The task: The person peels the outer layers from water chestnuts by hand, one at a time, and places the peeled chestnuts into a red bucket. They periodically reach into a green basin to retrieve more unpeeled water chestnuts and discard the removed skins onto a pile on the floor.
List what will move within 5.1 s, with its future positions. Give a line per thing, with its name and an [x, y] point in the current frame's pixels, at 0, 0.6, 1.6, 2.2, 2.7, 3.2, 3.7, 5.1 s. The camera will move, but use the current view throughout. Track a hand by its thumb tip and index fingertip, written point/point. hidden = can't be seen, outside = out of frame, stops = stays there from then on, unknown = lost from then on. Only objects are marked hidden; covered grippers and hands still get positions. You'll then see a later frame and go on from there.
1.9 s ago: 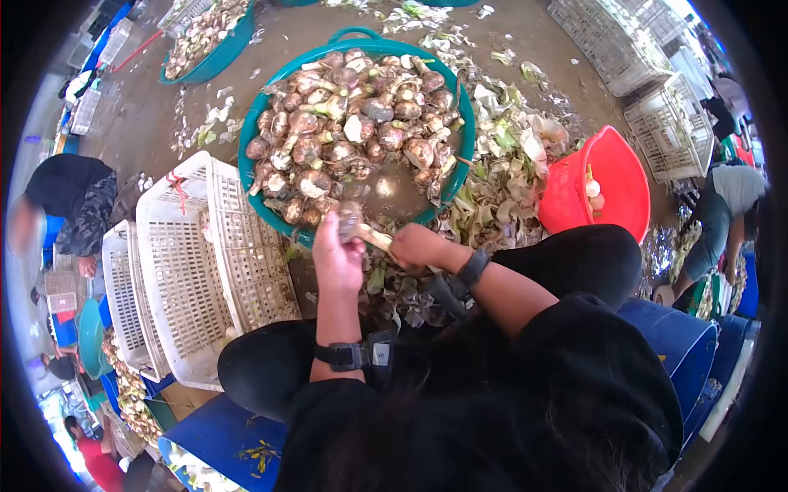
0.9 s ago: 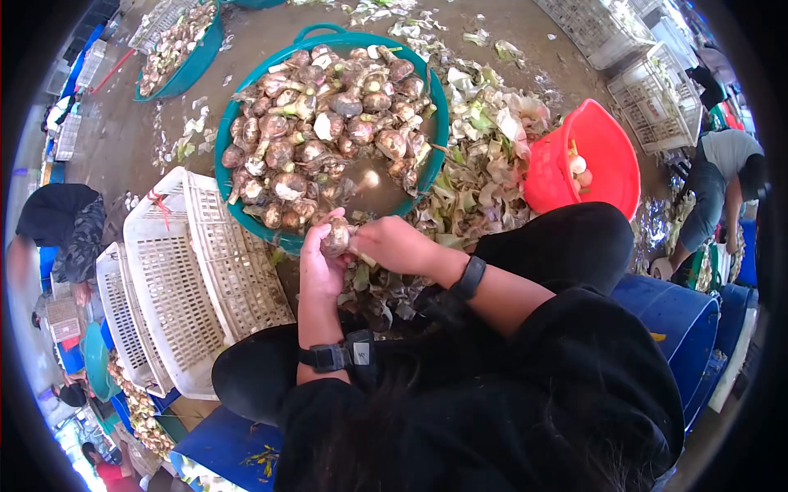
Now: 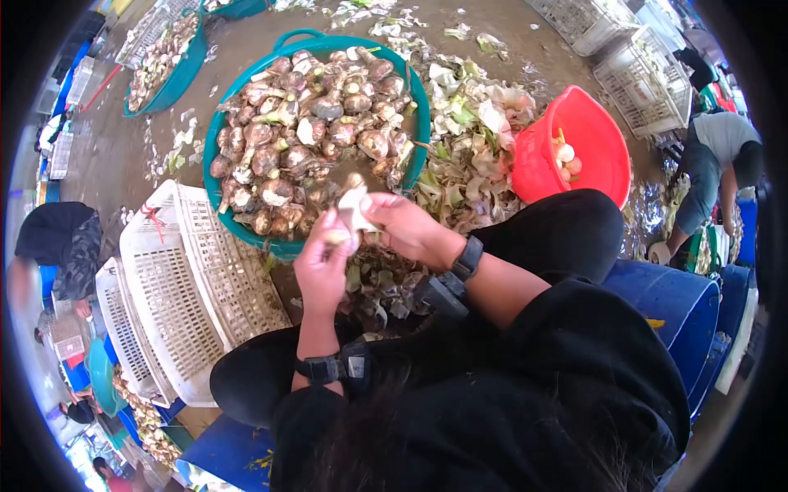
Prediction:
garlic-like bulb with stem: [343, 232] [309, 254] [296, 248] [185, 296] hidden hidden hidden hidden
small garlic-like bulb with stem: hidden hidden hidden hidden [328, 241] [337, 237] [348, 227] [589, 162]
left hand: [351, 239]/[345, 220] [292, 231]/[297, 233] [263, 246]/[273, 243] [244, 253]/[260, 251] [314, 218]/[326, 229] [327, 222]/[331, 210] [347, 239]/[347, 221] [324, 216]/[312, 206]
right hand: [358, 206]/[349, 212] [329, 234]/[320, 227] [368, 254]/[373, 249] [351, 196]/[348, 191] [347, 242]/[353, 240] [346, 226]/[352, 241] [355, 212]/[353, 220] [380, 142]/[377, 127]

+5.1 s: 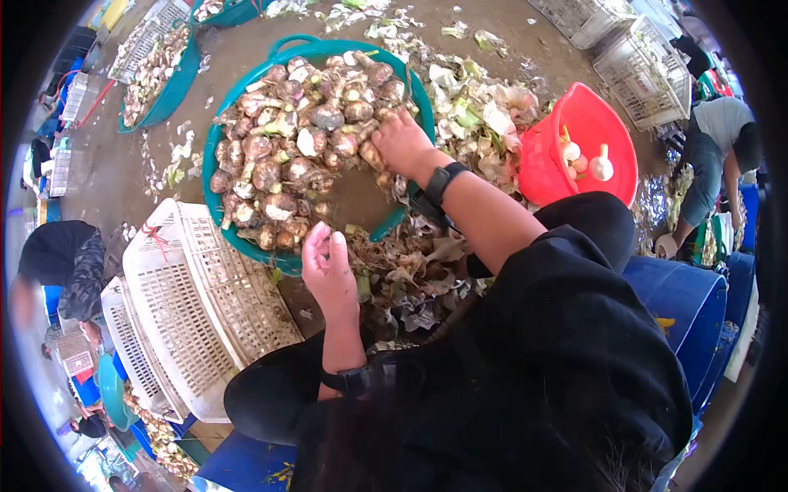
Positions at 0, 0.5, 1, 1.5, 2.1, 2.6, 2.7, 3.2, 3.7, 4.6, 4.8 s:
round garlic-like bulb with stem: [373, 151] [341, 251] [356, 263] [293, 258] hidden hidden hidden hidden hidden hidden hidden
garlic-like bulb with stem: hidden [387, 179] [387, 179] [387, 179] [387, 183] [330, 248] [334, 247] [346, 264] [297, 241] hidden hidden
left hand: [332, 233]/[318, 222] [334, 234]/[332, 226] [370, 267]/[351, 229] [273, 260]/[291, 250] [261, 254]/[275, 249] [315, 226]/[325, 230] [322, 227]/[327, 231] [352, 253]/[340, 230] [267, 249]/[284, 235] [314, 239]/[336, 238] [353, 259]/[347, 230]
right hand: [385, 151]/[380, 136] [361, 258]/[381, 257] [361, 234]/[368, 244] [449, 187]/[422, 181] [391, 184]/[394, 174] [350, 258]/[364, 259] [353, 258]/[369, 256] [360, 242]/[373, 249] [382, 274]/[376, 265] [364, 259]/[374, 255] [362, 250]/[374, 256]

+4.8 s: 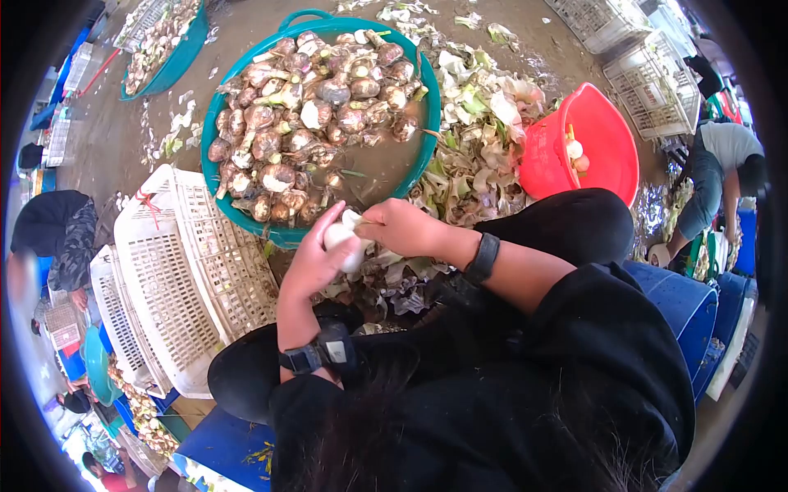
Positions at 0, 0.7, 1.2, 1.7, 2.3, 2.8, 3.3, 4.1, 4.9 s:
large garlic-like bulb with stem: [343, 245] [303, 232] [305, 238] [180, 289] hidden hidden hidden hidden hidden
small garlic-like bulb with stem: hidden hidden hidden hidden hidden [313, 236] [329, 227] [356, 211] [299, 217]
left hand: [350, 232]/[346, 203] [263, 226]/[285, 226] [278, 234]/[296, 231] [193, 305]/[212, 284] [298, 207]/[303, 210] [284, 210]/[306, 210] [323, 217]/[322, 205] [346, 230]/[346, 208] [284, 220]/[289, 222]
right hand: [360, 224]/[371, 231] [418, 234]/[419, 231] [365, 247]/[362, 228] [345, 190]/[334, 188] [332, 205]/[329, 200] [319, 249]/[308, 242] [337, 235]/[345, 233] [355, 197]/[353, 200] [369, 220]/[384, 221]

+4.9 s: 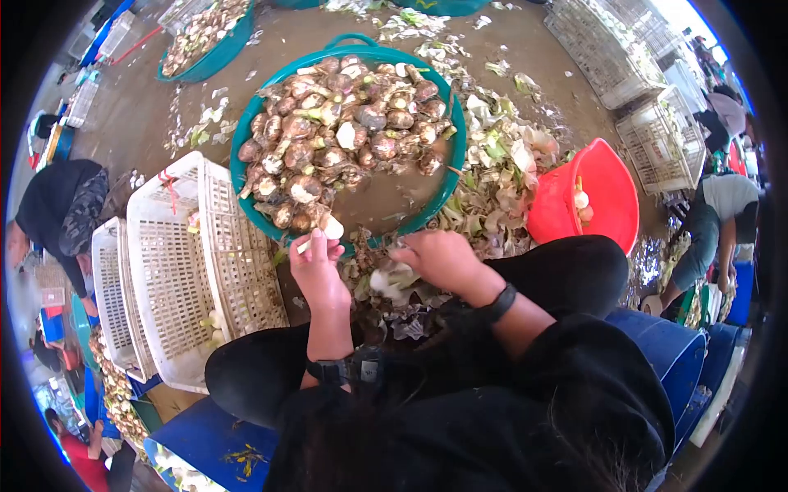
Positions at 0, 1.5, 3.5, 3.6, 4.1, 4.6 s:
small garlic-like bulb with stem: [330, 228] [585, 194] hidden hidden hidden hidden
garlic-like bulb with stem: [430, 161] [424, 154] [332, 231] [354, 233] [335, 235] [198, 272]
left hand: [315, 227]/[318, 231] [364, 217]/[358, 212] [311, 226]/[320, 231] [334, 222]/[333, 228] [316, 234]/[323, 239] [226, 267]/[246, 258]
right hand: [397, 240]/[409, 243] [420, 164]/[421, 164] [411, 243]/[406, 229] [383, 227]/[378, 226] [391, 245]/[397, 235] [419, 170]/[426, 157]

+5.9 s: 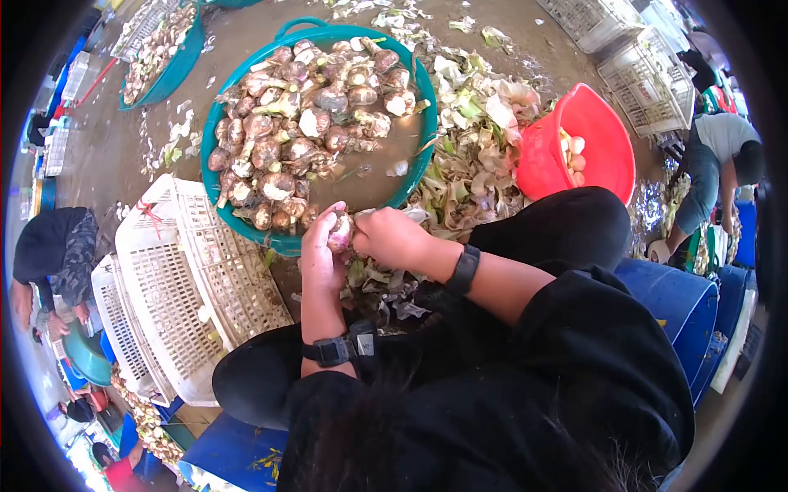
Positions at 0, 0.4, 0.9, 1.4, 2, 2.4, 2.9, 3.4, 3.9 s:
round garlic-like bulb with stem: [340, 231] [354, 244] [313, 218] [280, 244] [601, 142] hidden hidden hidden hidden
garlic-like bulb with stem: hidden hidden hidden hidden hidden [329, 220] [346, 232] [366, 238] [317, 210]
left hand: [328, 214]/[339, 201] [350, 223]/[347, 212] [292, 223]/[305, 215] [264, 240]/[282, 231] [371, 219]/[349, 204] [310, 199]/[328, 200] [347, 212]/[335, 188] [381, 247]/[378, 212] [305, 215]/[299, 209]
right hand: [351, 232]/[369, 231] [358, 227]/[366, 230] [398, 229]/[384, 230] [410, 227]/[411, 224] [357, 116]/[362, 102] [348, 227]/[354, 226] [359, 218]/[363, 243] [399, 233]/[384, 226] [375, 241]/[367, 221]

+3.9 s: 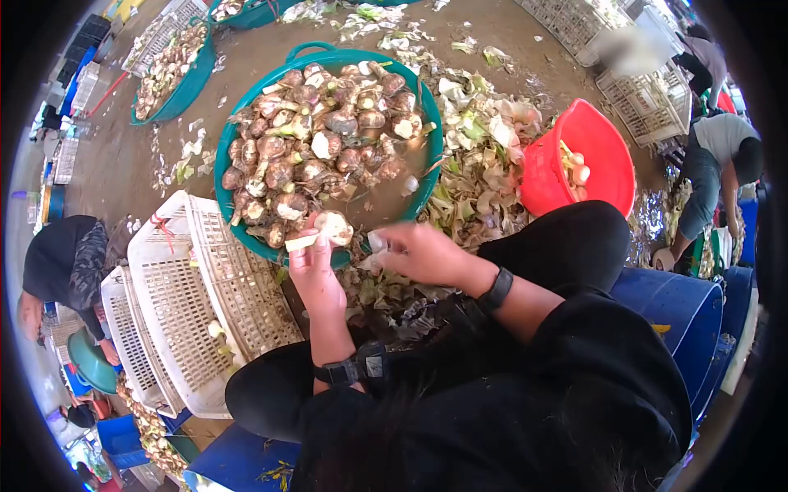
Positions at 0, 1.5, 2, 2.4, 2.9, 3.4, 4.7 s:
garlic-like bulb with stem: [331, 229] [380, 235] [376, 235] [362, 243] [336, 253] [325, 250] hidden
brown garlic-like bulb: [392, 169] [392, 169] [392, 169] [392, 169] [392, 169] [392, 169] [359, 222]
left hand: [320, 233]/[315, 227] [359, 239]/[356, 226] [375, 247]/[370, 232] [343, 237]/[344, 228] [305, 241]/[308, 231] [295, 249]/[307, 247] [354, 215]/[336, 208]
right hand: [386, 258]/[378, 239] [389, 220]/[379, 226] [403, 213]/[393, 226] [373, 231]/[364, 220] [351, 248]/[345, 227] [354, 255]/[362, 253] [362, 249]/[363, 239]

